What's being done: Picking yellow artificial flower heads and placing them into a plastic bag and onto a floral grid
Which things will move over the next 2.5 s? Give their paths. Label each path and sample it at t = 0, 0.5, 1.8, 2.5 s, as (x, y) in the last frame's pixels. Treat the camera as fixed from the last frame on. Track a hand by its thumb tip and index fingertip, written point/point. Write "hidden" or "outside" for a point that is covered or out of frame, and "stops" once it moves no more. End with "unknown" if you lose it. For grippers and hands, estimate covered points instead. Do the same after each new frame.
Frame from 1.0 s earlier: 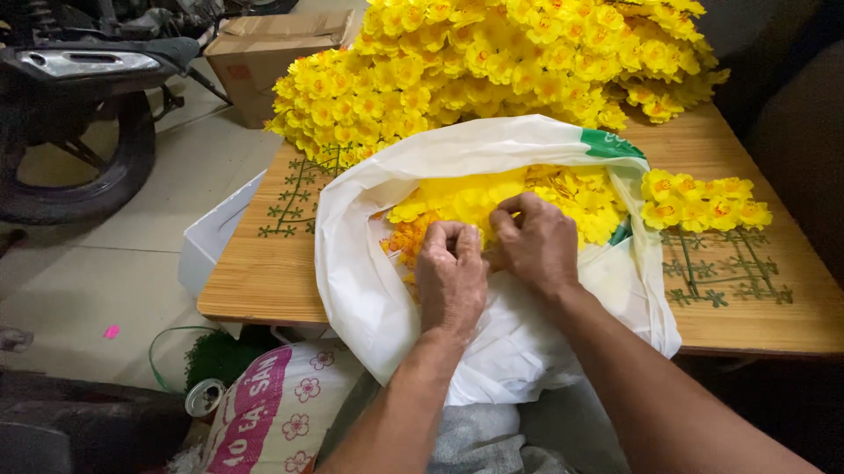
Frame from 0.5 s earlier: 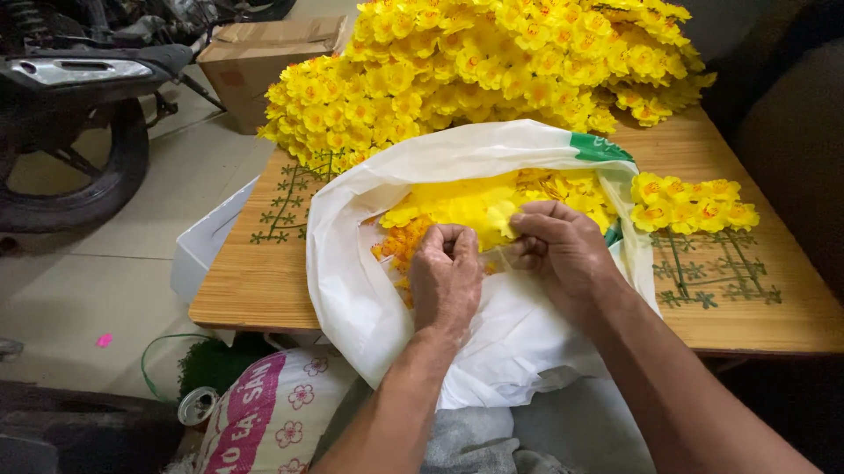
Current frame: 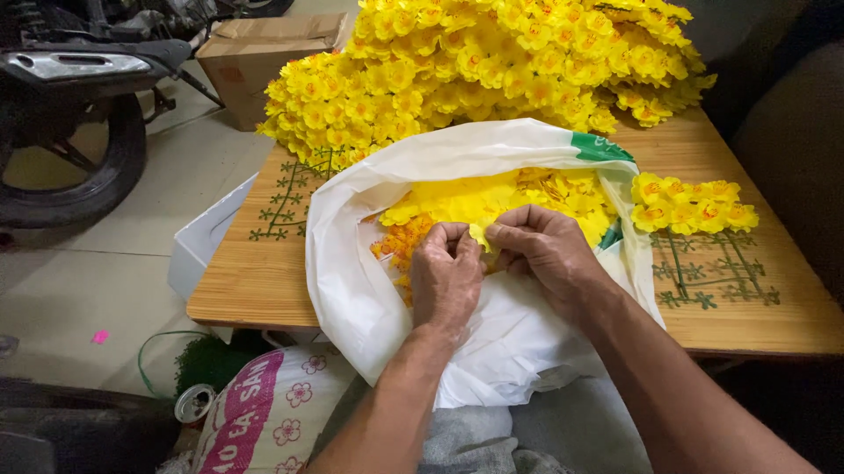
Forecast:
left hand: (466, 235)/(475, 238) (492, 216)/(487, 239) (465, 235)/(466, 246) (475, 229)/(477, 243)

